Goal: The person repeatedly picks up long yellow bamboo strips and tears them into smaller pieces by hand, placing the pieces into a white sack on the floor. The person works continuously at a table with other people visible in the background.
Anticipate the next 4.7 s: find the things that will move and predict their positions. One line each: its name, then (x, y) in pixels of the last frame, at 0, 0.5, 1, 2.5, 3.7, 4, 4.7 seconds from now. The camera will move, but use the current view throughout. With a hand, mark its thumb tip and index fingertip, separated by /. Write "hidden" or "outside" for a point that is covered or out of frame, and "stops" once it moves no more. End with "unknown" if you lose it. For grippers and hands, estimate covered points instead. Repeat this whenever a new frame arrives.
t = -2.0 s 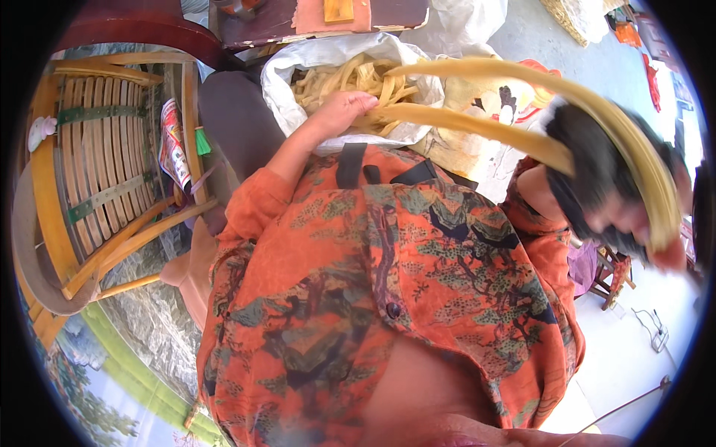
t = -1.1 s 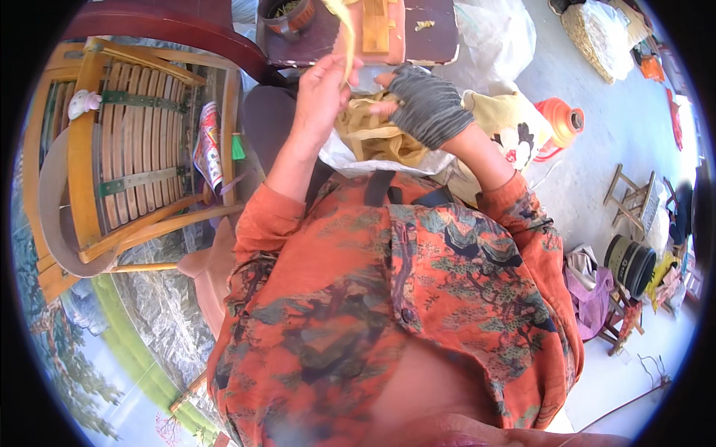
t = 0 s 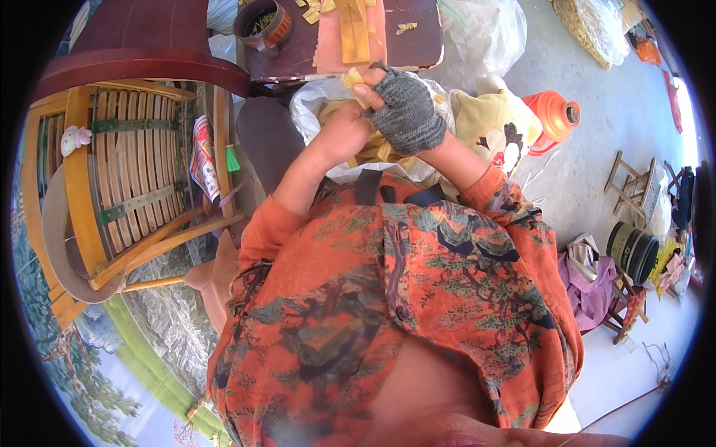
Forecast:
long yellow strip: (358, 89) (348, 94) (349, 94) (358, 44) (339, 91) (350, 83) (349, 79)
left hand: (374, 119)/(386, 109) (350, 83)/(350, 79) (341, 78)/(344, 69) (341, 48)/(351, 45) (353, 85)/(369, 81) (339, 83)/(346, 68) (342, 79)/(346, 68)
right hand: (354, 93)/(358, 81) (356, 93)/(357, 101) (359, 95)/(357, 94) (376, 47)/(386, 45) (343, 106)/(341, 100) (353, 75)/(350, 79) (358, 79)/(357, 87)

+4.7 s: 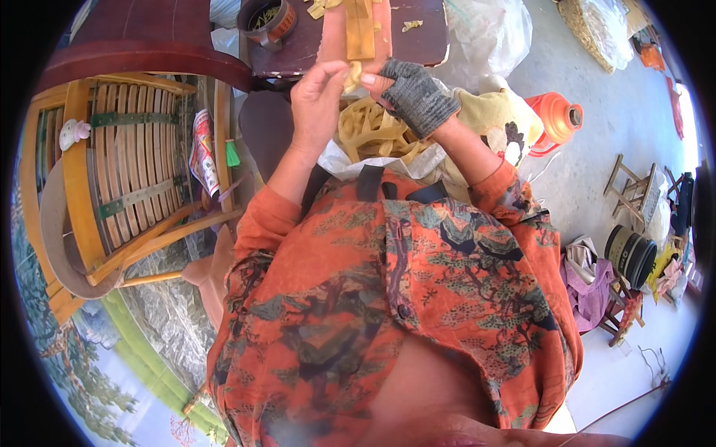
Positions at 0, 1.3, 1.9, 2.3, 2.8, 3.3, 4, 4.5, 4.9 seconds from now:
long yellow strip: (354, 76) (330, 85) (326, 65) (355, 58) (343, 34) (335, 43) (364, 74) (338, 87) (339, 70)
left hand: (347, 76)/(350, 65) (296, 58)/(313, 72) (335, 60)/(331, 73) (345, 45)/(363, 52) (344, 32)/(345, 29) (334, 39)/(332, 43) (361, 95)/(366, 106) (350, 91)/(362, 102) (333, 69)/(352, 65)
right hand: (363, 76)/(361, 84) (348, 97)/(352, 101) (345, 93)/(352, 99) (379, 62)/(389, 62) (370, 42)/(380, 44) (376, 41)/(389, 44) (349, 81)/(363, 84) (348, 76)/(357, 79) (362, 71)/(364, 82)

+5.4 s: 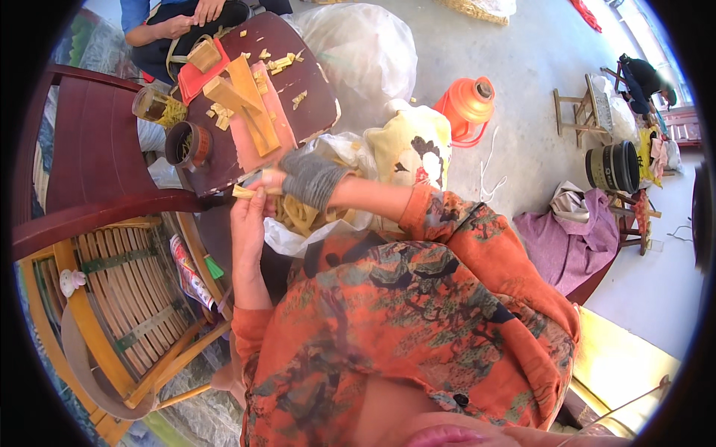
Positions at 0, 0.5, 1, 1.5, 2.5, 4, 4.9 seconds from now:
long yellow strip: (253, 193) (258, 227) (255, 204) (257, 191) (259, 168) (257, 153) (268, 181)
left hand: (260, 189)/(260, 178) (260, 198)/(274, 190) (247, 201)/(251, 186) (252, 191)/(261, 184) (264, 182)/(251, 162) (253, 154)/(250, 153) (257, 187)/(260, 176)
right hand: (268, 182)/(266, 181) (264, 230)/(269, 226) (258, 183)/(261, 193) (266, 197)/(270, 191) (278, 152)/(285, 155) (284, 125)/(294, 123) (265, 172)/(268, 177)

